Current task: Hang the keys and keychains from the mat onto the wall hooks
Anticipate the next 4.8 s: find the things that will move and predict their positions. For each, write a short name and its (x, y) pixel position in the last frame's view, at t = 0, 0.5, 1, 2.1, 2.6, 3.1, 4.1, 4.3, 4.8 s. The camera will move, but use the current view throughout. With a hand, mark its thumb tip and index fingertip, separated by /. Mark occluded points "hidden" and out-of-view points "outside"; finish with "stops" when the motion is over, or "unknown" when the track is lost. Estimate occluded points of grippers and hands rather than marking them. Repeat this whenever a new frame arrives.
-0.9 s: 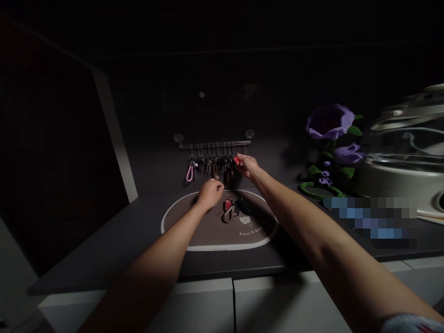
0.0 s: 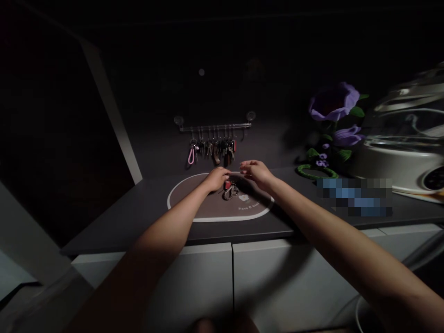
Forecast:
keychain with red tag, black fob and strap: (230, 190) (230, 190) (231, 187) (239, 177) (235, 180) (239, 175) (248, 146) stops
left hand: (228, 177)/(232, 174) (230, 180)/(231, 181) (231, 173)/(232, 175) (233, 155)/(232, 157) (237, 157)/(233, 158) (231, 153)/(232, 155) (227, 159)/(228, 162) stops
right hand: (242, 168)/(242, 164) (242, 176)/(239, 174) (237, 176)/(235, 175) (239, 166)/(235, 159) (237, 163)/(235, 163) (240, 157)/(239, 160) (250, 131)/(250, 135) (249, 132)/(250, 136) (249, 137)/(249, 140)

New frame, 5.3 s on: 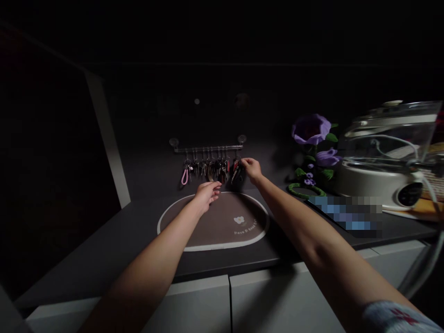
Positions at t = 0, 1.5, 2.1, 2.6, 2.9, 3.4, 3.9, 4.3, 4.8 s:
keychain with red tag, black fob and strap: (237, 172) (236, 170) (236, 170) (232, 171) (226, 172) (224, 167) (224, 153) (227, 141) (224, 193)
pink loop keychain: (185, 175) (185, 175) (185, 175) (201, 171) (202, 171) (203, 166) (207, 150) (213, 141) (203, 192)
keys with brown fob: hidden (209, 175) (209, 175) (209, 175) hidden hidden hidden hidden (206, 202)
bunch of dark and metal keys: (210, 168) (210, 168) (210, 168) (215, 167) (214, 167) (215, 166) (217, 153) (221, 144) (215, 193)
left hand: (222, 183)/(221, 184) (205, 225)/(193, 188) (195, 173)/(181, 166) (204, 160)/(201, 164) (201, 158)/(203, 163) (200, 156)/(206, 158) (202, 143)/(206, 141) (207, 133)/(211, 131) (202, 181)/(206, 180)
right hand: (241, 160)/(240, 161) (230, 217)/(241, 182) (235, 166)/(243, 161) (225, 160)/(225, 163) (224, 160)/(222, 166) (224, 156)/(222, 161) (226, 144)/(223, 146) (228, 134)/(225, 135) (218, 183)/(218, 184)

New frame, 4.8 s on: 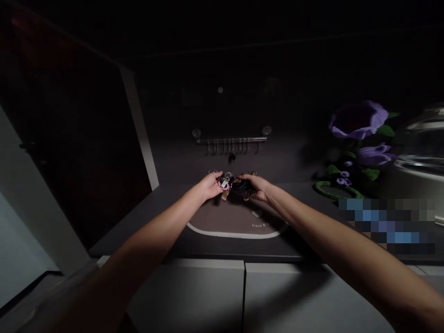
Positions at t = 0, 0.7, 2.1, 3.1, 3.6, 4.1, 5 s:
keychain with red tag, black fob and strap: (244, 188) (255, 206) stops
pink loop keychain: (223, 185) (207, 204) stops
keys with brown fob: (225, 194) hidden hidden hidden (199, 203) (199, 203) (201, 196)
bunch of dark and metal keys: (235, 187) (227, 208) stops
left hand: (223, 174)/(226, 173) (217, 188)/(217, 191) (217, 186)/(211, 185) (201, 168)/(197, 186) (206, 179)/(209, 179) (209, 188)/(212, 187) (205, 183)/(206, 185)
right hand: (238, 178)/(238, 178) (239, 168)/(242, 165) (232, 191)/(233, 192) (240, 167)/(241, 188) (216, 179)/(214, 177) (216, 188)/(213, 186) (214, 189)/(211, 188)

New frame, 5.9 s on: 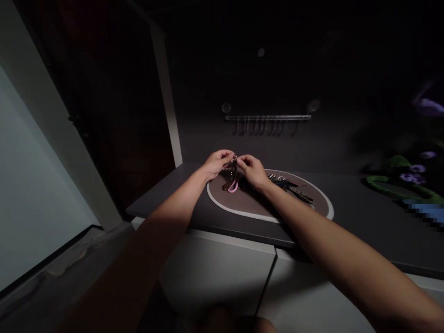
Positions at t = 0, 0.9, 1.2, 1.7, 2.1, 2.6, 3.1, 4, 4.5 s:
keys with brown fob: (232, 173) (234, 171) (238, 165) (237, 145) (234, 143) (234, 148) (239, 145) stops
left hand: (236, 154)/(235, 156) (234, 149)/(233, 150) (232, 146)/(233, 146) (225, 147)/(226, 150) (222, 150)/(224, 150) (220, 155)/(224, 153) (227, 160)/(229, 158) (237, 175)/(237, 176) (231, 168)/(235, 168)
right hand: (236, 159)/(235, 161) (237, 155)/(236, 156) (239, 150)/(237, 151) (240, 128)/(242, 131) (240, 129)/(239, 130) (238, 134)/(237, 136) (239, 144)/(240, 140) (246, 174)/(240, 171) (244, 175)/(239, 171)

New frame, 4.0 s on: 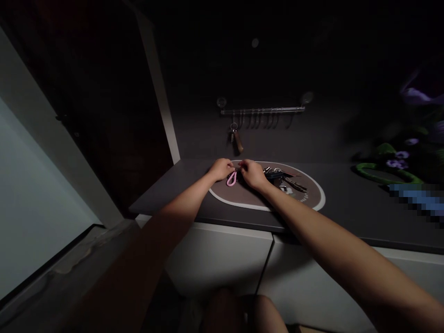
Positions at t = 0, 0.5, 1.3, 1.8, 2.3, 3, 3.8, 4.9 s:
small key on ring: hidden hidden (236, 163) (237, 163) (242, 163) (243, 136) (239, 133) (240, 133)
left hand: (234, 169)/(235, 170) (229, 162)/(233, 162) (236, 156)/(235, 152) (236, 156)/(237, 152) (235, 154)/(235, 152) (233, 155)/(234, 156) stops
right hand: (243, 167)/(237, 165) (242, 168)/(237, 165) (239, 159)/(236, 160) (240, 158)/(239, 159) (244, 156)/(243, 158) (245, 129)/(244, 130) (240, 125)/(240, 123) (240, 133)/(242, 132)

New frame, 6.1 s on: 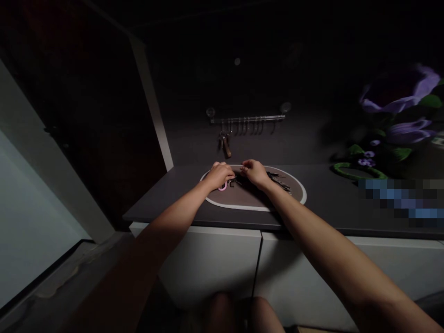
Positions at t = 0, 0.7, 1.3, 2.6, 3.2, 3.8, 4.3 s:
black-headed keys on ring: (234, 180) (234, 180) (232, 174) (239, 155) (236, 146) (233, 139) (234, 140)
left hand: (235, 178)/(236, 180) (231, 170)/(230, 172) (228, 164)/(229, 167) (236, 148)/(238, 151) (226, 155)/(225, 160) stops
right hand: (241, 169)/(240, 165) (241, 174)/(237, 171) (236, 171)/(234, 167) (242, 149)/(241, 152) unknown

